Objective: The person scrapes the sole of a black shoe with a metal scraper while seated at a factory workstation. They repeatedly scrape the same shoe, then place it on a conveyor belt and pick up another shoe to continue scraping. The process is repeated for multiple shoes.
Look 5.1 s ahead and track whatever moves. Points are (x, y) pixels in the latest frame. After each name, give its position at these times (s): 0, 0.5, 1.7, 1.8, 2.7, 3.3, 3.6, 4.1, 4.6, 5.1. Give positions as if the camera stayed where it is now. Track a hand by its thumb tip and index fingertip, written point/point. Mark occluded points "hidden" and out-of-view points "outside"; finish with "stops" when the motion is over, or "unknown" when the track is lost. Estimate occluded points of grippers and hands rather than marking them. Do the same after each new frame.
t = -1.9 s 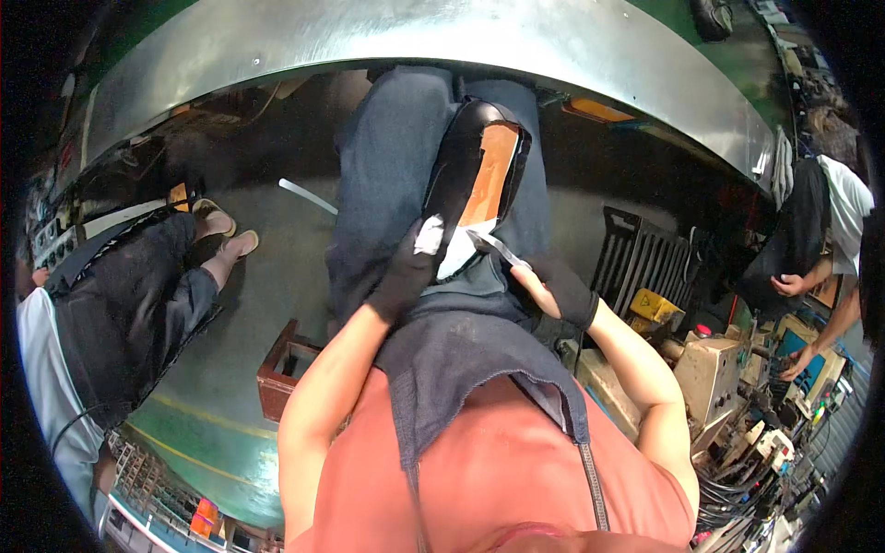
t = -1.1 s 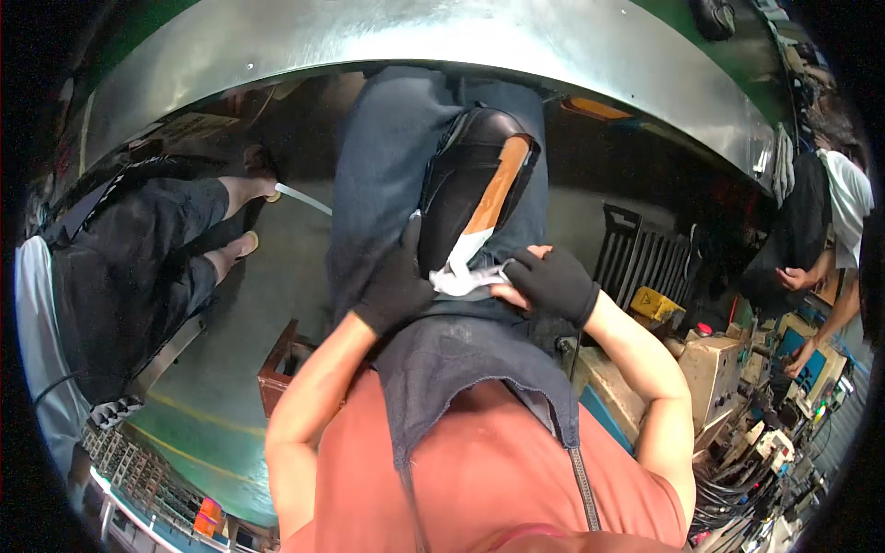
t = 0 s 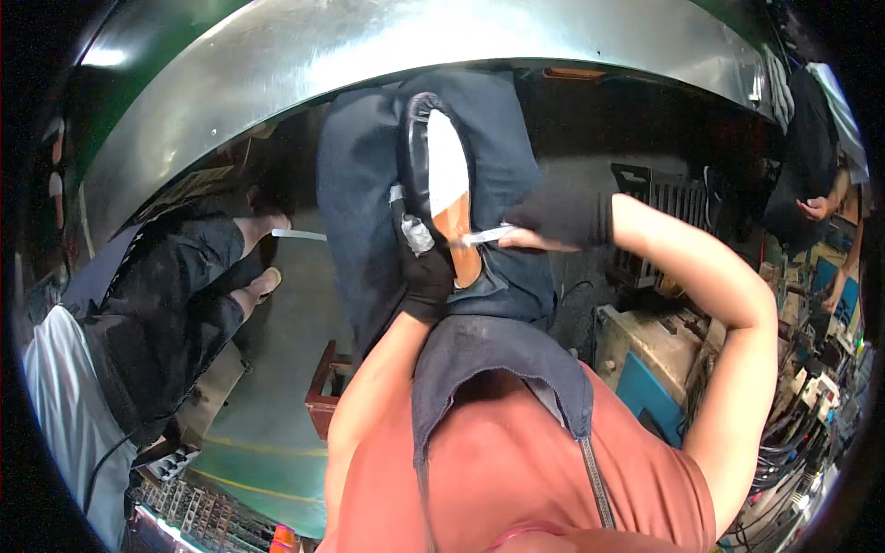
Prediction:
metal scraper tool: (489, 236) (457, 262) (536, 205) (533, 201) (527, 228) (485, 181) (480, 186) (474, 157) (462, 156) (473, 165)
black shoe with tan and white sole: (440, 189) (437, 181) (458, 187) (460, 189) (420, 114) outside stops
black shoe with tan and white sole: hidden hidden hidden hidden (142, 17) (142, 17) (152, 20) (170, 35) (413, 202) (404, 169)
left hand: (437, 239)/(415, 221) (416, 223)/(409, 199) (442, 194)/(428, 170) (438, 187)/(430, 170) (415, 74)/(424, 63) outside (173, 13)/(142, 46) (187, 64)/(211, 42) (413, 258)/(394, 189) (411, 105)/(414, 91)
right hand: (510, 248)/(526, 238) (487, 290)/(494, 261) (551, 234)/(556, 239) (553, 234)/(557, 242) (536, 236)/(508, 267) (488, 158)/(480, 207) (490, 163)/(475, 191) (492, 157)/(468, 191) (477, 208)/(468, 208) (486, 215)/(464, 231)

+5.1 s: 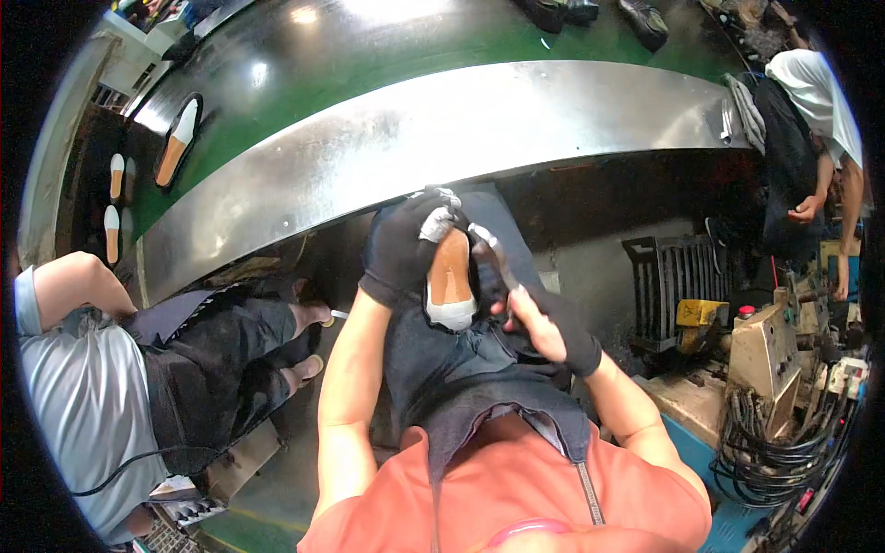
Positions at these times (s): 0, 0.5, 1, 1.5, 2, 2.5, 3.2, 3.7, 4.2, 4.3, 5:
metal scraper tool: (498, 260) (462, 284) (462, 273) (461, 262) (461, 251) (459, 271) (471, 292) (472, 323) (472, 316) (463, 345) (510, 336)
black shoe with tan and white sole: (449, 265) (446, 282) (455, 330) (456, 327) (450, 282) (450, 271) (451, 280) (453, 274) (449, 278) (448, 276) (481, 286)
left hand: (451, 218)/(452, 207) (443, 240)/(457, 240) (477, 343)/(438, 298) (470, 360)/(403, 276) (437, 267)/(411, 244) (466, 300)/(425, 271) (458, 314)/(421, 274) (434, 313)/(447, 311) (426, 323)/(451, 317) (457, 330)/(449, 318) (465, 317)/(439, 289)
right hand: (510, 296)/(495, 311) (474, 314)/(471, 322) (504, 404)/(497, 379) (500, 387)/(491, 357) (471, 246)/(462, 270) (481, 280)/(503, 272) (489, 300)/(498, 299) (489, 332)/(503, 328) (491, 327)/(506, 322) (483, 363)/(500, 346) (530, 351)/(539, 353)

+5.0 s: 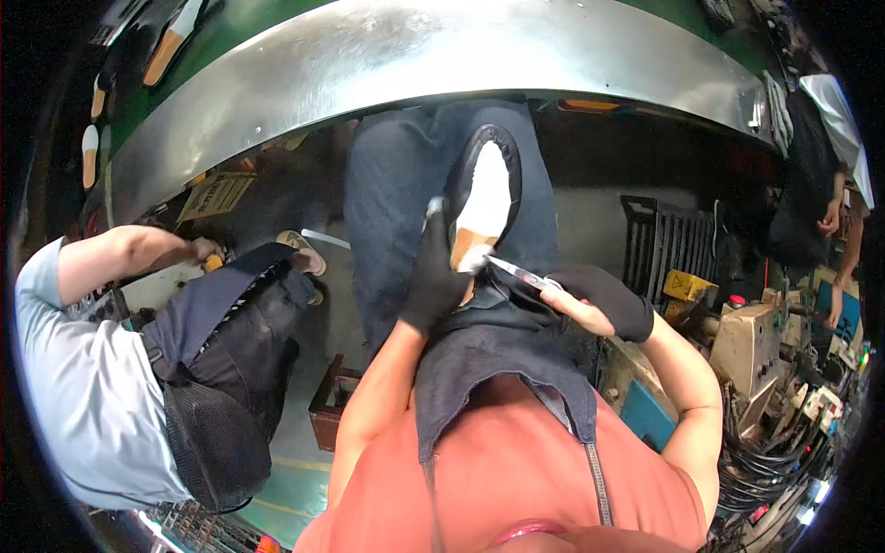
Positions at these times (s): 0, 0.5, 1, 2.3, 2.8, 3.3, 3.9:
metal scraper tool: (521, 274) (490, 266) (447, 361) (521, 301) (524, 253) (508, 247) (499, 223)
black shoe with tan and white sole: (481, 207) (459, 203) (450, 199) (480, 216) (474, 215) outside outside
black shoe with tan and white sole: (174, 40) (174, 40) (174, 40) (174, 40) (174, 40) (174, 40) (218, 23)
left hand: (466, 242)/(438, 202) (470, 276)/(440, 235) (454, 242)/(430, 205) (484, 221)/(461, 194) (510, 261)/(476, 194) outside (209, 58)/(187, 76)
right hand: (545, 296)/(551, 298) (508, 279)/(528, 259) (480, 359)/(486, 342) (542, 325)/(559, 313) (546, 274)/(551, 273) (516, 253)/(514, 277) (511, 223)/(514, 235)

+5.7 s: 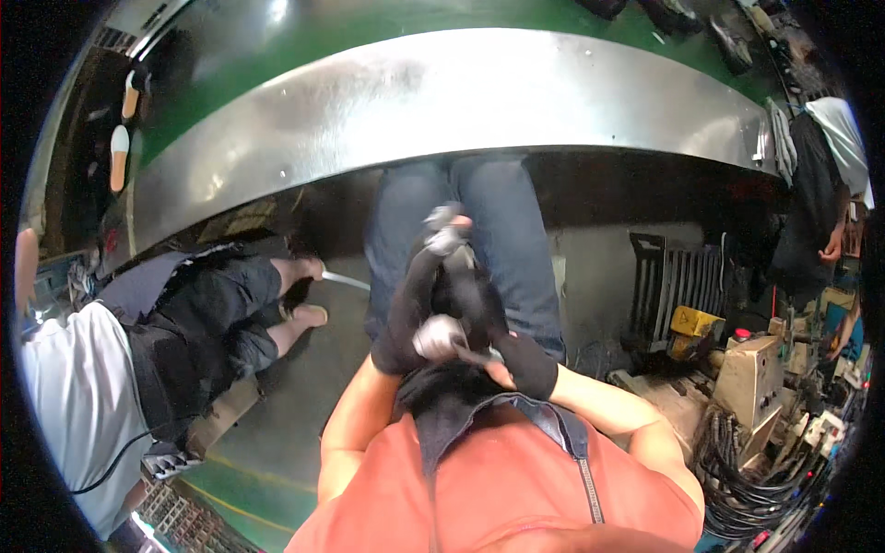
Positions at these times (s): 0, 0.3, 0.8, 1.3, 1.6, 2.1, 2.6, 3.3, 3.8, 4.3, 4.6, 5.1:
metal scraper tool: (476, 357) (481, 318) (490, 245) (483, 259) (496, 246) (496, 319) (502, 303) (483, 323) (514, 323) (497, 295) (503, 296) (488, 312)
black shoe with tan and white sole: (467, 290) (473, 332) (468, 270) (467, 262) (463, 261) (465, 270) (468, 257) (465, 266) (477, 261) (481, 248) (487, 245) (470, 251)
left hand: (450, 319)/(460, 243) (488, 377)/(446, 280) (452, 247)/(433, 218) (473, 279)/(437, 249) (447, 241)/(431, 223) (443, 318)/(458, 303) (459, 297)/(457, 288) (486, 337)/(453, 293) (461, 287)/(426, 245) (491, 320)/(460, 273) (468, 275)/(434, 242) (455, 277)/(440, 238)
right hand: (483, 365)/(465, 342) (508, 393)/(493, 376) (500, 242)/(487, 270) (502, 274)/(522, 264) (517, 263)/(543, 265) (514, 327)/(521, 328) (516, 320)/(529, 320) (502, 349)/(516, 335) (538, 351)/(541, 344) (511, 309)/(532, 295) (523, 308)/(538, 304) (510, 327)/(519, 323)

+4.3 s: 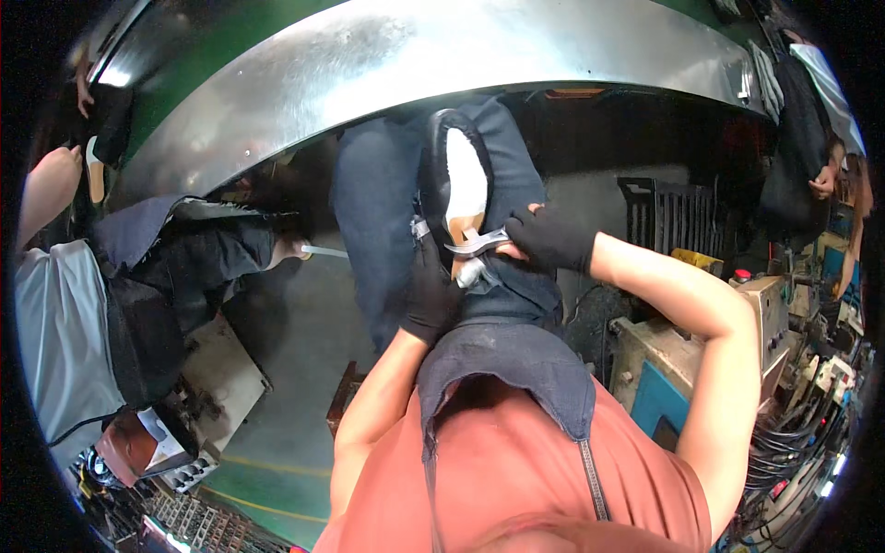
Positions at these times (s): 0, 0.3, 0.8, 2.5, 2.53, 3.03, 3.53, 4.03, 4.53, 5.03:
metal scraper tool: (483, 243) (489, 243) (474, 260) (469, 260) (463, 225) (534, 231) (483, 172) (491, 179) (488, 176) (472, 172)
black shoe with tan and white sole: (458, 194) (461, 190) (444, 197) (468, 186) (466, 191) (441, 194) outside stops
left hand: (480, 271)/(442, 226) (450, 226)/(411, 197) (436, 230)/(417, 192) (483, 242)/(457, 178) (482, 243)/(454, 176) (460, 208)/(401, 152) (464, 86)/(471, 74) (279, 96)/(299, 94) (404, 253)/(390, 278) (394, 254)/(384, 281)
right hand: (499, 256)/(520, 240) (511, 253)/(527, 248) (498, 273)/(509, 269) (490, 232)/(511, 214) (490, 232)/(509, 216) (539, 235)/(528, 261) (488, 174)/(485, 181) (490, 166)/(493, 197) (487, 170)/(487, 194) (473, 169)/(479, 202)

